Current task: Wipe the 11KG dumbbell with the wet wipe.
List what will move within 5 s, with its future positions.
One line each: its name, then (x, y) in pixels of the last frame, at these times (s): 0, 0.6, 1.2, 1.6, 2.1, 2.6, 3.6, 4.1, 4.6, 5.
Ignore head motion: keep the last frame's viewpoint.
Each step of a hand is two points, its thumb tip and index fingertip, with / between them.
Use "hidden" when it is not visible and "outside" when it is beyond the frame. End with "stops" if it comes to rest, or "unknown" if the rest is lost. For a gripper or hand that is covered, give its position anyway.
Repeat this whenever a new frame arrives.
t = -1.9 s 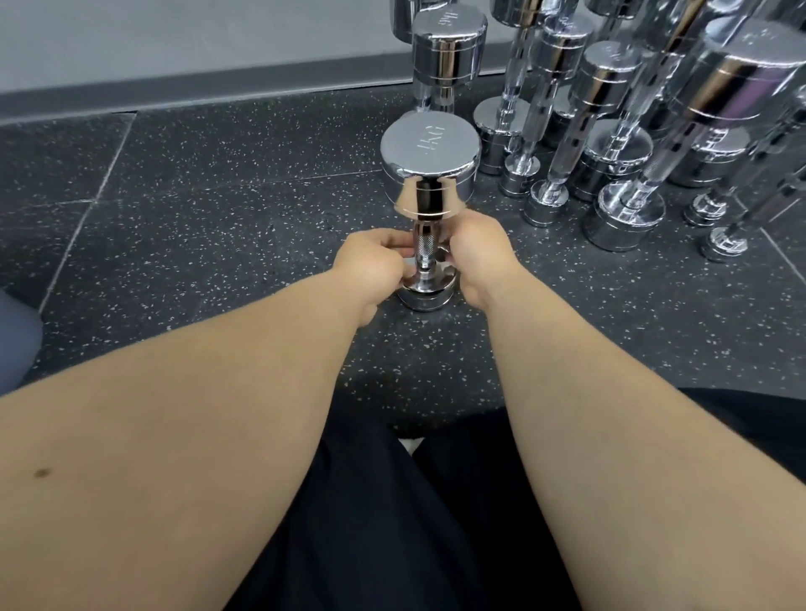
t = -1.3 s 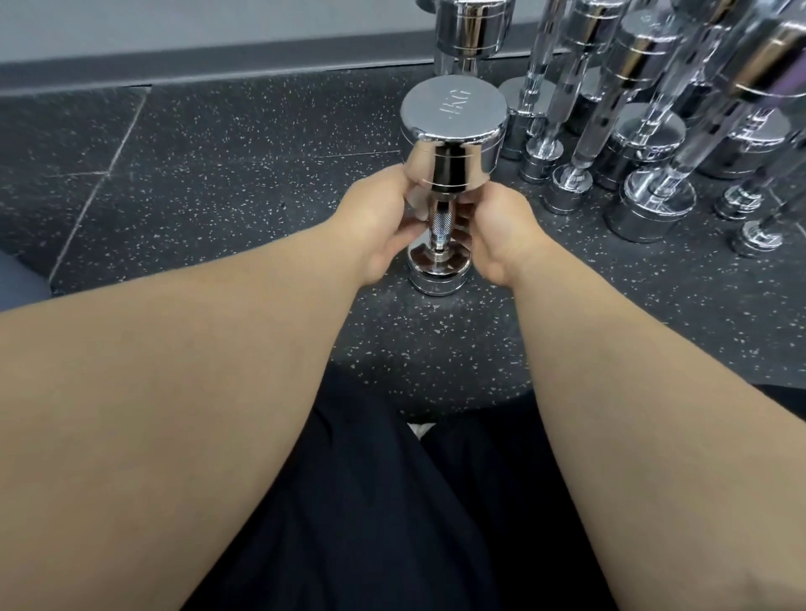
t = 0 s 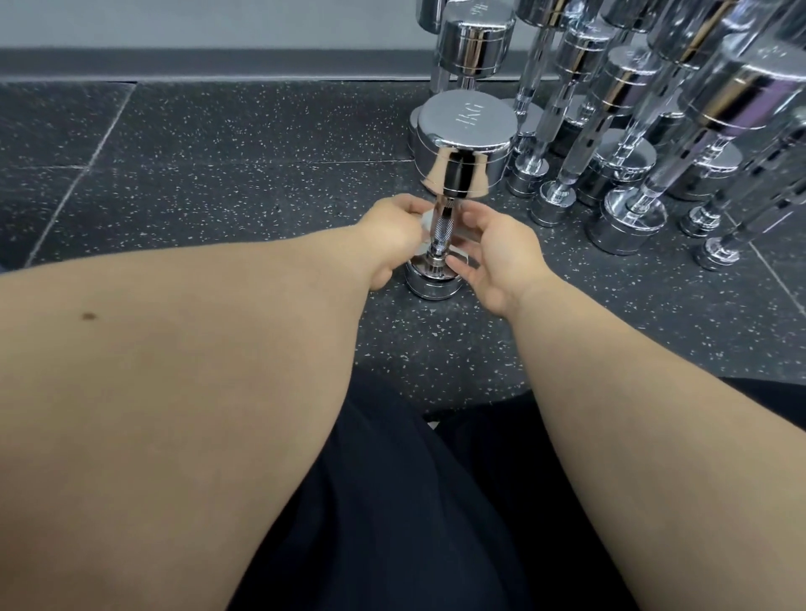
chrome dumbbell: (447, 212) (445, 213) (446, 210) (443, 215) (455, 202) (392, 193) (314, 240) (325, 246) (335, 241) (419, 180)
white wet wipe: (426, 227) (432, 255) (448, 238) (458, 226) (489, 205) (397, 180) (322, 220) hidden hidden hidden
left hand: (429, 239)/(444, 220) (434, 266)/(435, 265) (422, 251)/(427, 232) (423, 261)/(433, 243) (485, 166)/(418, 40) (375, 121)/(340, 133) (304, 247)/(312, 235) (360, 257)/(368, 232) (374, 246)/(368, 225) (443, 151)/(422, 146)
right hand: (467, 225)/(448, 203) (453, 215)/(439, 221) (460, 200)/(446, 207) (471, 249)/(447, 252) (479, 235)/(466, 225) (379, 201)/(375, 188) (340, 238)/(346, 245) (404, 216)/(417, 255) (413, 216)/(403, 251) (456, 90)/(443, 127)

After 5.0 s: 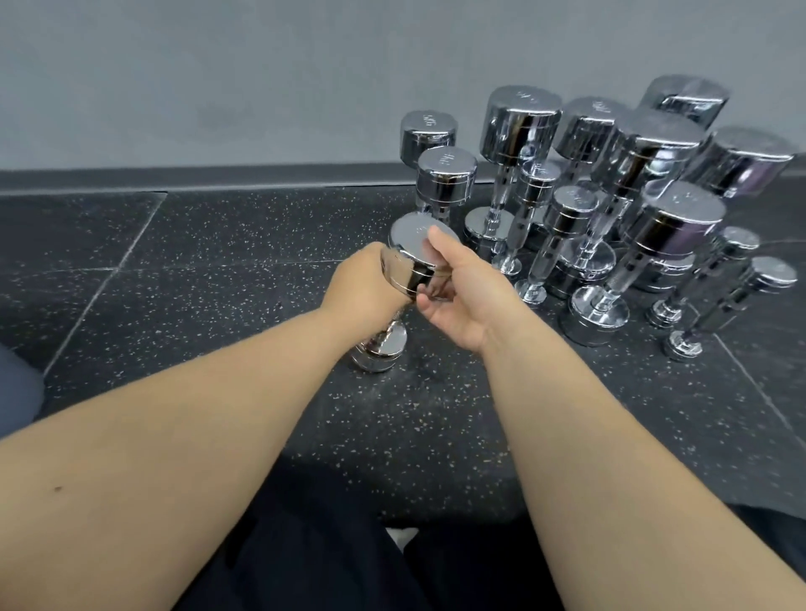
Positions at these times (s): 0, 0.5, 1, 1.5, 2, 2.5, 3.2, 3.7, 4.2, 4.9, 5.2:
chrome dumbbell: (398, 300) (353, 302) (349, 301) (338, 302) (333, 296) (333, 299) (344, 298) (345, 298) (328, 300) (349, 299) (348, 298)
white wet wipe: hidden (308, 225) (384, 231) (337, 245) (354, 227) (323, 245) (400, 239) (384, 282) (326, 251) (324, 274) (334, 292)
left hand: (417, 276)/(399, 273) (307, 229)/(315, 205) (348, 238)/(384, 237) (368, 290)/(360, 225) (379, 295)/(362, 232) (361, 296)/(357, 246) (379, 296)/(359, 235) (364, 300)/(362, 241) (344, 279)/(344, 211) (321, 298)/(334, 308) (328, 269)/(353, 284)
right hand: (425, 234)/(418, 255) (357, 237)/(360, 248) (416, 231)/(399, 224) (360, 236)/(337, 241) (369, 233)/(342, 220) (337, 248)/(316, 241) (400, 256)/(374, 254) (377, 296)/(360, 303) (339, 248)/(318, 224) (385, 248)/(370, 239) (384, 240)/(366, 246)

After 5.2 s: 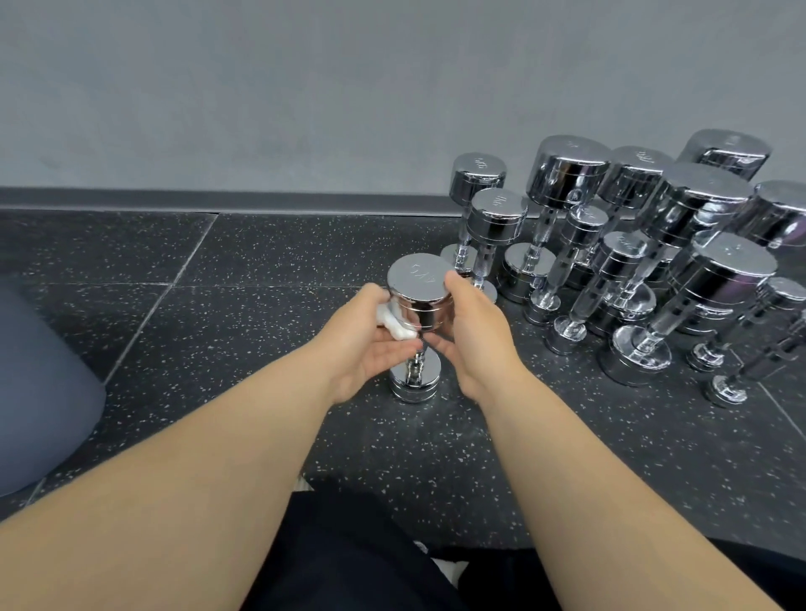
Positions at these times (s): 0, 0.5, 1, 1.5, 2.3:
chrome dumbbell: (417, 331) (468, 304) (508, 285) (502, 290) hidden
white wet wipe: (395, 322) (457, 294) (481, 271) (393, 293) outside
left hand: (392, 301)/(412, 315) (474, 247)/(468, 279) (503, 253)/(507, 272) (383, 306)/(400, 308) outside
right hand: (446, 276)/(428, 282) (494, 257)/(489, 279) (526, 238)/(513, 263) (416, 295)/(410, 296) outside

